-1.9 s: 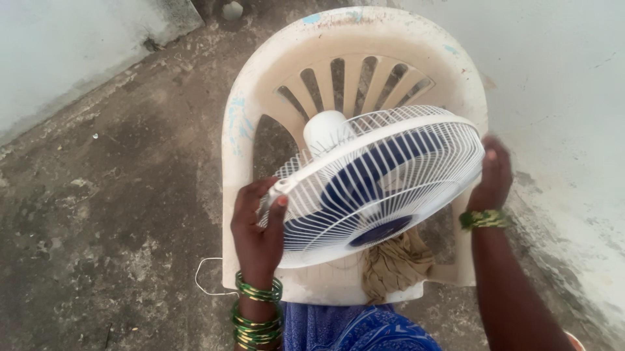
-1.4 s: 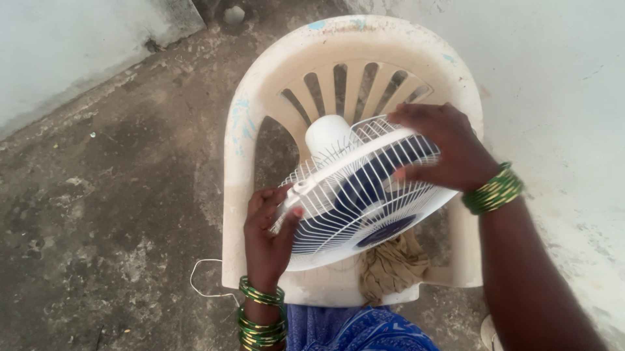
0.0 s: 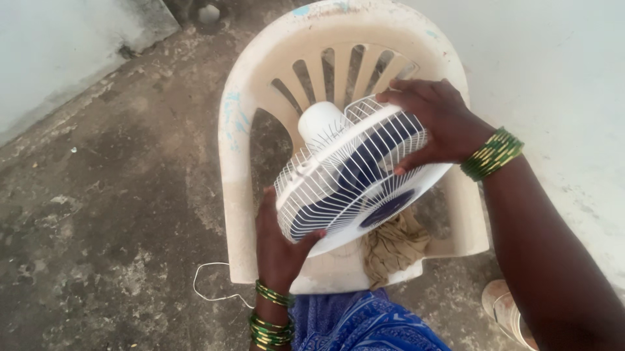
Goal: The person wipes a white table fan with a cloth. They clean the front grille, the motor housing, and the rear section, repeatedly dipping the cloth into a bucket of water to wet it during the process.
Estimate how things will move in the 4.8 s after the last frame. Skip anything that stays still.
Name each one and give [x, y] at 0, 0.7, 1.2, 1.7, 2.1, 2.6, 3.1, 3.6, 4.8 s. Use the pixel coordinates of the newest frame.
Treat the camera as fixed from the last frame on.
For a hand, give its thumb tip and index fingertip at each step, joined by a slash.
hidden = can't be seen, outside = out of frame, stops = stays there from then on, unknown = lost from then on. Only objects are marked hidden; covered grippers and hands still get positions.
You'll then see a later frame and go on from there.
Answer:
white table fan with blue blades: [357, 175] [358, 186] [359, 178] [361, 184] [377, 177] [395, 166] [393, 169] [414, 161] [359, 171]
left hand: [327, 233]/[269, 188] [323, 231]/[267, 191] [318, 242]/[269, 191] [315, 245]/[274, 197] [335, 236]/[264, 178] [342, 226]/[285, 180] [341, 227]/[285, 181] [335, 225]/[276, 189] [335, 233]/[300, 201]
right hand: [399, 178]/[383, 99] [397, 171]/[383, 103] [408, 166]/[413, 76] [403, 169]/[406, 84] [437, 163]/[448, 75] [447, 160]/[459, 81] [439, 158]/[464, 86] [415, 244]/[414, 235] [416, 189]/[403, 181]

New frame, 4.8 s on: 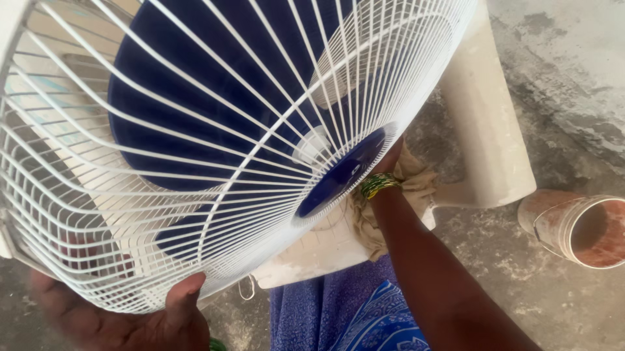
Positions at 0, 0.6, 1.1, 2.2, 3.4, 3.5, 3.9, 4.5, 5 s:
white table fan with blue blades: [220, 137] [221, 142] [240, 138] [249, 127] [143, 69] [143, 69] outside [301, 18] [264, 40]
beige cloth: [408, 190] [408, 190] [408, 190] [377, 198] [477, 256] hidden [195, 120] [118, 123] [157, 140]
left hand: [200, 267]/[67, 245] [208, 274]/[66, 271] [255, 269]/[207, 250] [233, 277]/[196, 247] [271, 312]/[277, 273] [169, 324]/[190, 264] [87, 160]/outside [106, 181]/[70, 123] [214, 219]/[197, 170]
right hand: [394, 125]/[374, 118] [398, 128]/[375, 119] [379, 156]/[354, 144] [398, 178]/[410, 167] unknown

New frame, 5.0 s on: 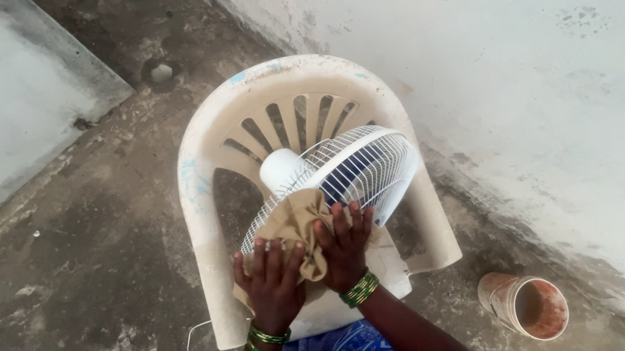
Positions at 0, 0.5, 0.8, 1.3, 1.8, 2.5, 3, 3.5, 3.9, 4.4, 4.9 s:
white table fan with blue blades: [332, 190] [320, 194] [311, 228] [318, 235] [343, 252] [346, 257] [342, 245] [356, 240] [357, 245] [355, 258] [355, 251]
beige cloth: [295, 229] [309, 265] [190, 303] [201, 265] [283, 250] [290, 256] [289, 274] [301, 289] [305, 227] [278, 225] [276, 241]
left hand: [299, 265]/[299, 241] [291, 289]/[286, 278] [240, 278]/[245, 278] [206, 278]/[212, 271] [314, 265]/[327, 259] [321, 276]/[335, 275] [297, 272]/[316, 277] [287, 286]/[295, 273] [319, 240]/[323, 225] [317, 227]/[314, 214] [255, 204]/[262, 207]
right hand: [306, 262]/[319, 220] [338, 275]/[343, 257] [298, 194]/[303, 163] [301, 215]/[307, 197] [354, 287]/[342, 264] [364, 284]/[353, 266] [364, 241]/[354, 225] [377, 241]/[364, 228] [378, 257]/[361, 241] [380, 277]/[363, 259] [382, 280]/[365, 262]

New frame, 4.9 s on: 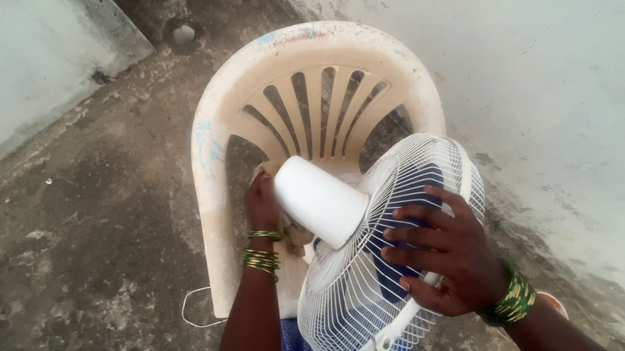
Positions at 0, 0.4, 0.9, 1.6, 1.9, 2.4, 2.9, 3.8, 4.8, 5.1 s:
white table fan with blue blades: [381, 242] [381, 236] [388, 234] [388, 226] [388, 226] [376, 224] [362, 216] [340, 208] [351, 204] [344, 210]
beige cloth: [283, 219] [296, 226] [319, 241] [305, 243] [304, 243] [304, 248] [300, 247] [267, 229] [270, 219] [298, 196]
left hand: [266, 177]/[273, 181] [267, 199]/[288, 188] [287, 206]/[309, 207] [326, 238]/[325, 248] [332, 238]/[330, 237] [332, 256]/[333, 258] [317, 247]/[319, 244] [307, 253]/[308, 247] [323, 228]/[330, 212] [315, 194]/[324, 191]
right hand: [408, 279]/[390, 256] [416, 269]/[399, 247] [421, 268]/[402, 248] [437, 248]/[418, 233] [440, 248]/[422, 231] [420, 232]/[415, 219] [398, 219]/[394, 184] [349, 181]/[348, 156] [350, 170]/[350, 150] [354, 170]/[351, 153]

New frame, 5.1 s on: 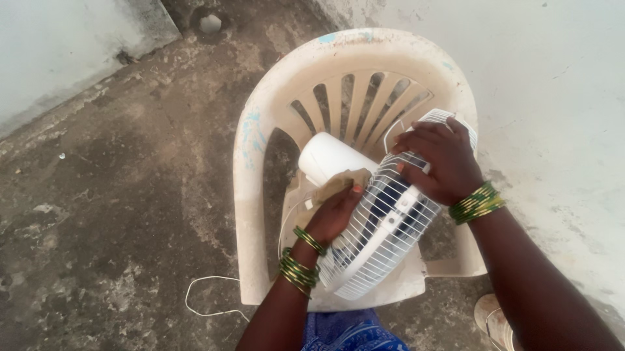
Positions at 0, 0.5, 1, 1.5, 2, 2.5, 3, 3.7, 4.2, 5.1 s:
white table fan with blue blades: [386, 203] [412, 208] [406, 220] [406, 233] [422, 246] [435, 239] [427, 246] [434, 251] [424, 255] [527, 311]
beige cloth: [337, 187] [335, 200] [347, 169] [344, 174] [300, 249] [329, 248] [321, 224] [297, 269] [310, 266] [364, 267]
left hand: [358, 186]/[359, 186] [395, 212]/[393, 207] [405, 165]/[393, 171] [361, 171]/[365, 175] [328, 220]/[325, 217] [394, 261]/[375, 232] [377, 209]/[350, 211] [316, 246]/[323, 250] [301, 256]/[312, 266] [400, 299]/[409, 257]
right hand: [401, 166]/[397, 151] [412, 156]/[410, 108] [405, 158]/[406, 109] [395, 155]/[387, 151] [396, 150]/[395, 150] [395, 146]/[394, 149] [392, 149]/[391, 149] [389, 151]/[391, 149] [389, 151]/[392, 146] [397, 251]/[389, 225]

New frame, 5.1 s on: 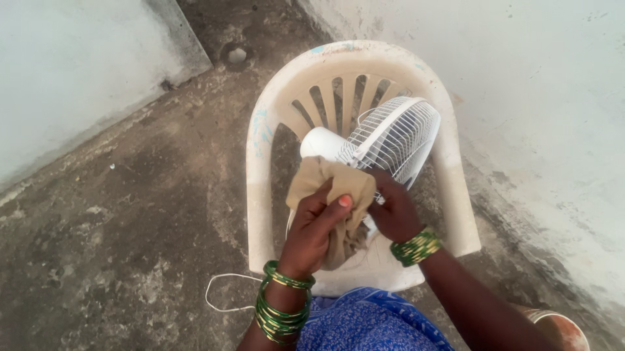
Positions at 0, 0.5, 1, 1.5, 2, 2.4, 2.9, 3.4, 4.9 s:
white table fan with blue blades: [376, 161] [376, 161] [376, 157] [381, 137] [378, 139] [380, 146] [374, 142] [378, 152] [414, 140]
beige cloth: [330, 200] [436, 187] [407, 132] [389, 131] [418, 139] [399, 128] [408, 150] [392, 115] [420, 198]
left hand: [341, 199]/[356, 183] [368, 174]/[371, 163] [377, 143]/[362, 123] [373, 144]/[360, 139] [376, 148]/[361, 129] [374, 149]/[361, 141] [373, 144]/[359, 128] [373, 145]/[359, 128] [416, 157]/[417, 153]
right hand: [363, 199]/[355, 178] [469, 159]/[467, 148] [429, 125]/[443, 104] [378, 135]/[372, 119] [420, 101]/[418, 97] [382, 144]/[373, 130] [405, 110]/[399, 108] [400, 128]/[391, 127] [427, 183]/[425, 172]

